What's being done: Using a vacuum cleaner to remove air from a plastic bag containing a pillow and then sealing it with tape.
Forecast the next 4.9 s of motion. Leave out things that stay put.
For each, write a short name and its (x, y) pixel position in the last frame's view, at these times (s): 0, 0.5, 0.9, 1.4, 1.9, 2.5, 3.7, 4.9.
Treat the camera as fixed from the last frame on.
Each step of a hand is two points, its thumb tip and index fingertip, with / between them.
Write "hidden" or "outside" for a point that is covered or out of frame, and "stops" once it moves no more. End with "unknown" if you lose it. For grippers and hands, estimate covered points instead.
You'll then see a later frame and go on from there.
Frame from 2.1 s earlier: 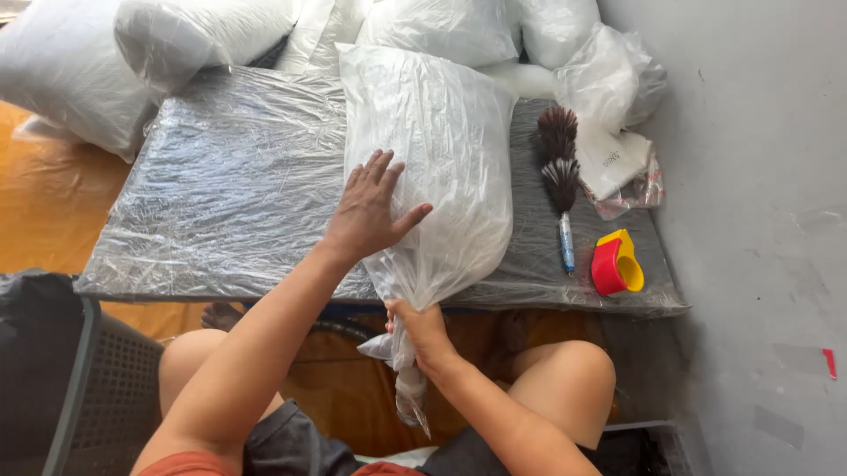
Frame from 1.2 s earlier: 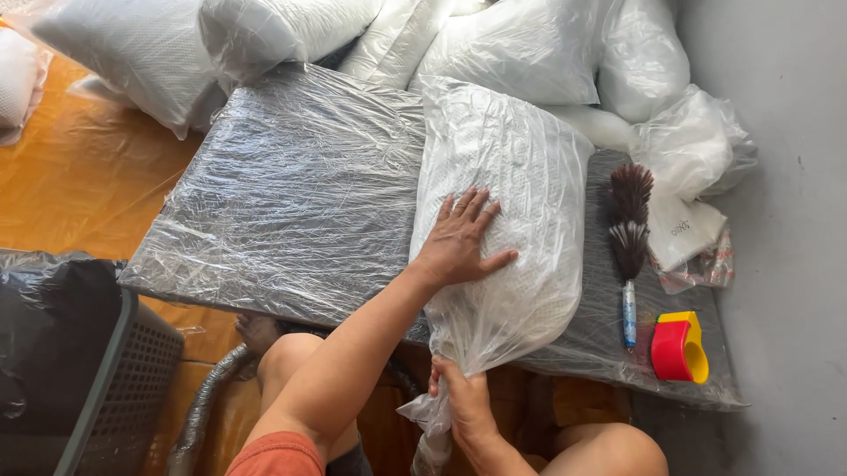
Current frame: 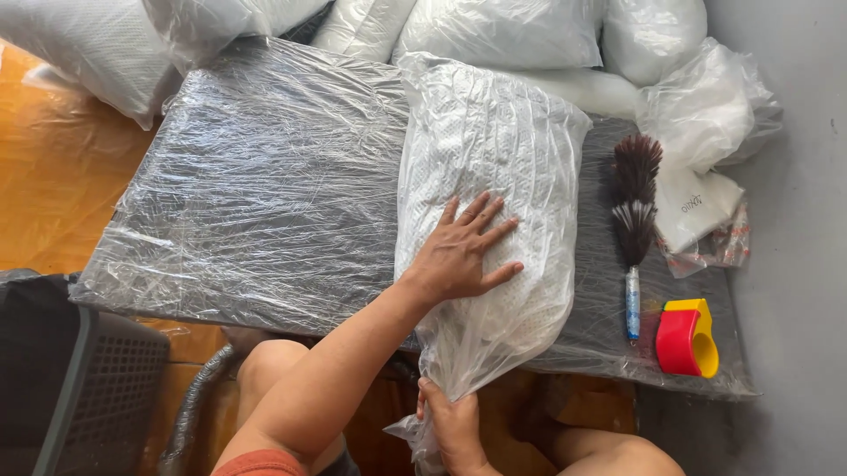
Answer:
left hand: (518, 266)/(514, 219) (514, 268)/(508, 222) (515, 269)/(510, 224) (516, 269)/(509, 226) (516, 270)/(509, 228) (517, 271)/(508, 231) (514, 271)/(506, 232) (556, 340)/(559, 279)
right hand: (425, 385)/(427, 375) (424, 386)/(424, 384) (424, 388)/(425, 384) (424, 392)/(426, 387) (425, 392)/(428, 386) (427, 392)/(426, 388) (425, 391)/(427, 390) (422, 395)/(422, 396)

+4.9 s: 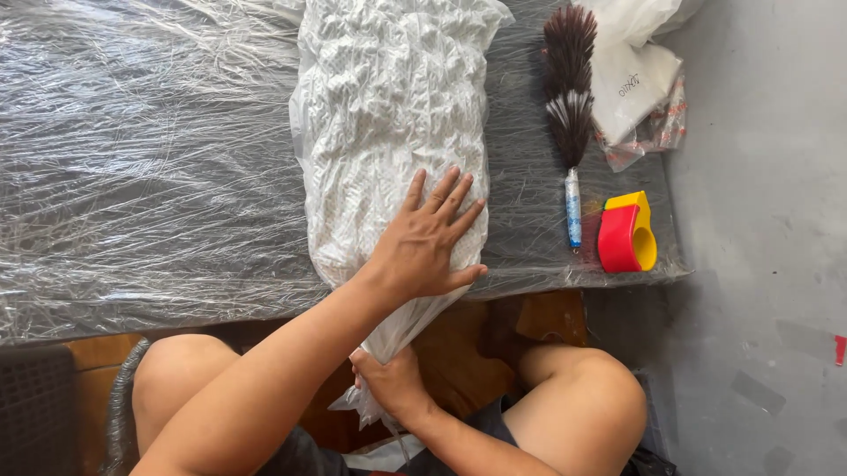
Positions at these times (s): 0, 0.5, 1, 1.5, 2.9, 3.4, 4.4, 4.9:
left hand: (483, 269)/(479, 200) (476, 263)/(466, 199) (457, 223)/(436, 159) (430, 204)/(407, 143) (423, 206)/(401, 145) stops

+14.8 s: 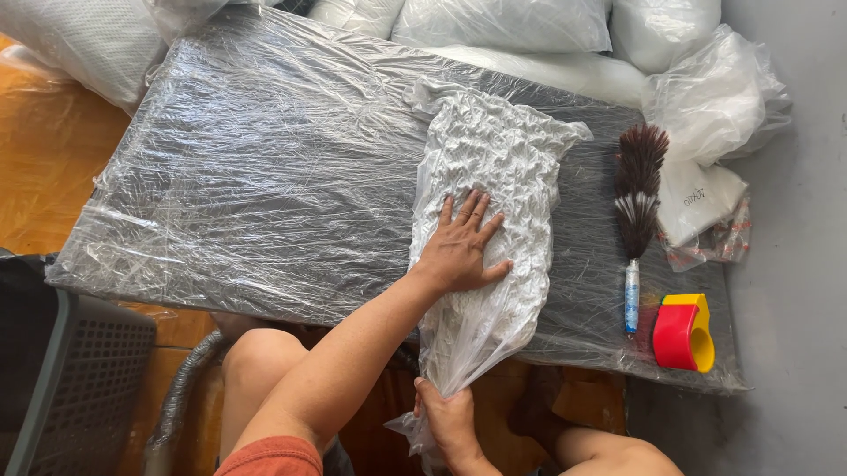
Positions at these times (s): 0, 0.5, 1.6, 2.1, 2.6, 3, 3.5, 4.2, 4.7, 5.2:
white pillow in clear plastic bag: (483, 227) (483, 228) (494, 238) (494, 237) (493, 220) (487, 226) (479, 249) (483, 245) stops
left hand: (510, 264)/(499, 214) (509, 264)/(498, 214) (541, 143)/(519, 114) (571, 109)/(528, 92) (578, 69)/(519, 96) (588, 149)/(532, 130) (550, 257)/(557, 164) (550, 211)/(542, 162) (536, 182)/(541, 157) (553, 206)/(541, 154)

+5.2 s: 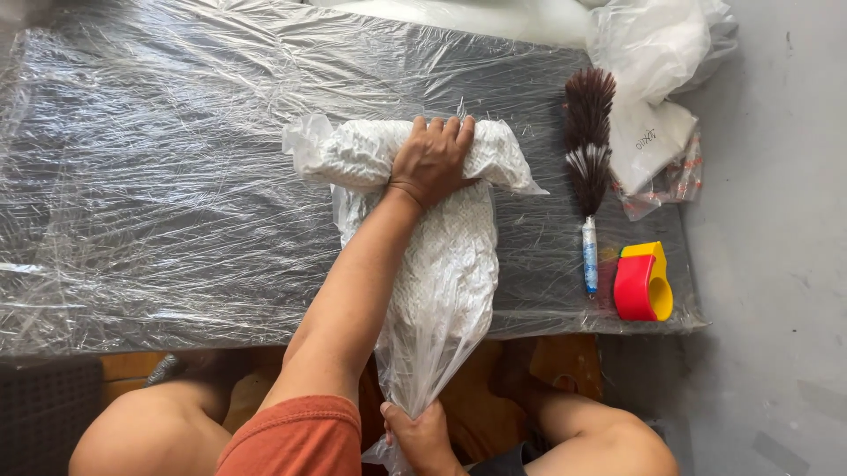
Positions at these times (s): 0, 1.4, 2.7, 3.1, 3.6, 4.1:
left hand: (487, 170)/(466, 112) (484, 178)/(466, 109) (444, 165)/(382, 131) (439, 148)/(413, 98) (500, 132)/(451, 115) (507, 160)/(476, 110)
right hand: (390, 408)/(393, 401) (384, 402)/(385, 397) (381, 396)/(381, 393) (382, 396)/(379, 391) stops

